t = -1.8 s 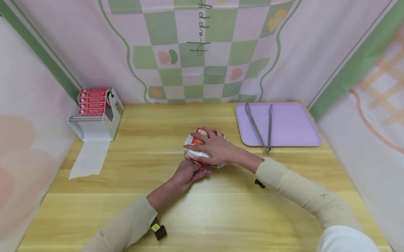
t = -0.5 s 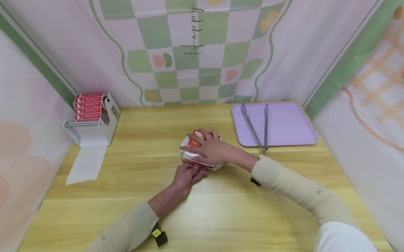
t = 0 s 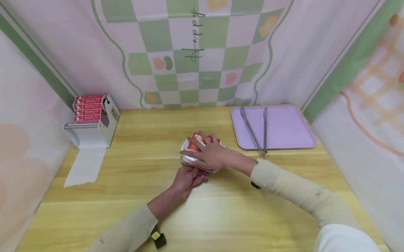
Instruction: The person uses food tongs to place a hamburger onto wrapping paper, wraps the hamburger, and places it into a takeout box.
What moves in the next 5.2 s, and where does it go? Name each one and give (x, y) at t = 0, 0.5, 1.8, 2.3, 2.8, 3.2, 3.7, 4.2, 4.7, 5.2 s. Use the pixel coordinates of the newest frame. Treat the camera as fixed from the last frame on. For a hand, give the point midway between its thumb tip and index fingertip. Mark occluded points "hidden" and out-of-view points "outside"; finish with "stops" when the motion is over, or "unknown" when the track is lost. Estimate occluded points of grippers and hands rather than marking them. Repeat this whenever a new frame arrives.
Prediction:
left hand: (210, 168) (209, 167) (210, 166) (200, 170) (189, 165) (197, 155) (210, 147) (211, 150) (211, 152) (211, 158)

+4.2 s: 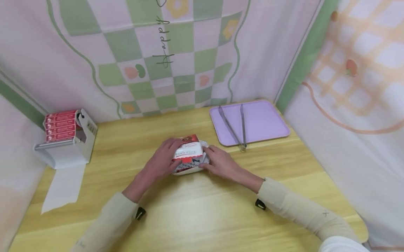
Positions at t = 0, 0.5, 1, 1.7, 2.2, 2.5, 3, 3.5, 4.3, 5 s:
left hand: (191, 151) (191, 152) (193, 158) (192, 157) (192, 156) (191, 155) (192, 156) (190, 158) (192, 171) (191, 169)
right hand: (208, 157) (209, 158) (208, 155) (208, 155) (206, 153) (206, 153) (209, 156) (187, 150) (184, 156) (183, 157)

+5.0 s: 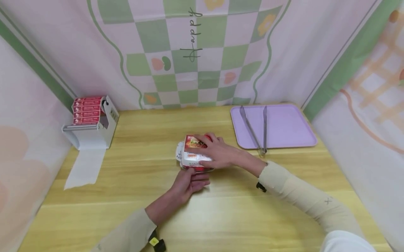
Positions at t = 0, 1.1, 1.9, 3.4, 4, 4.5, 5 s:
red and white takeout box with wrapped hamburger: (198, 153) (197, 153) (197, 152) (197, 137) stops
left hand: (208, 169) (209, 172) (207, 169) (207, 151) (207, 150) (206, 148) (209, 154)
right hand: (201, 156) (198, 160) (197, 157) (195, 141) stops

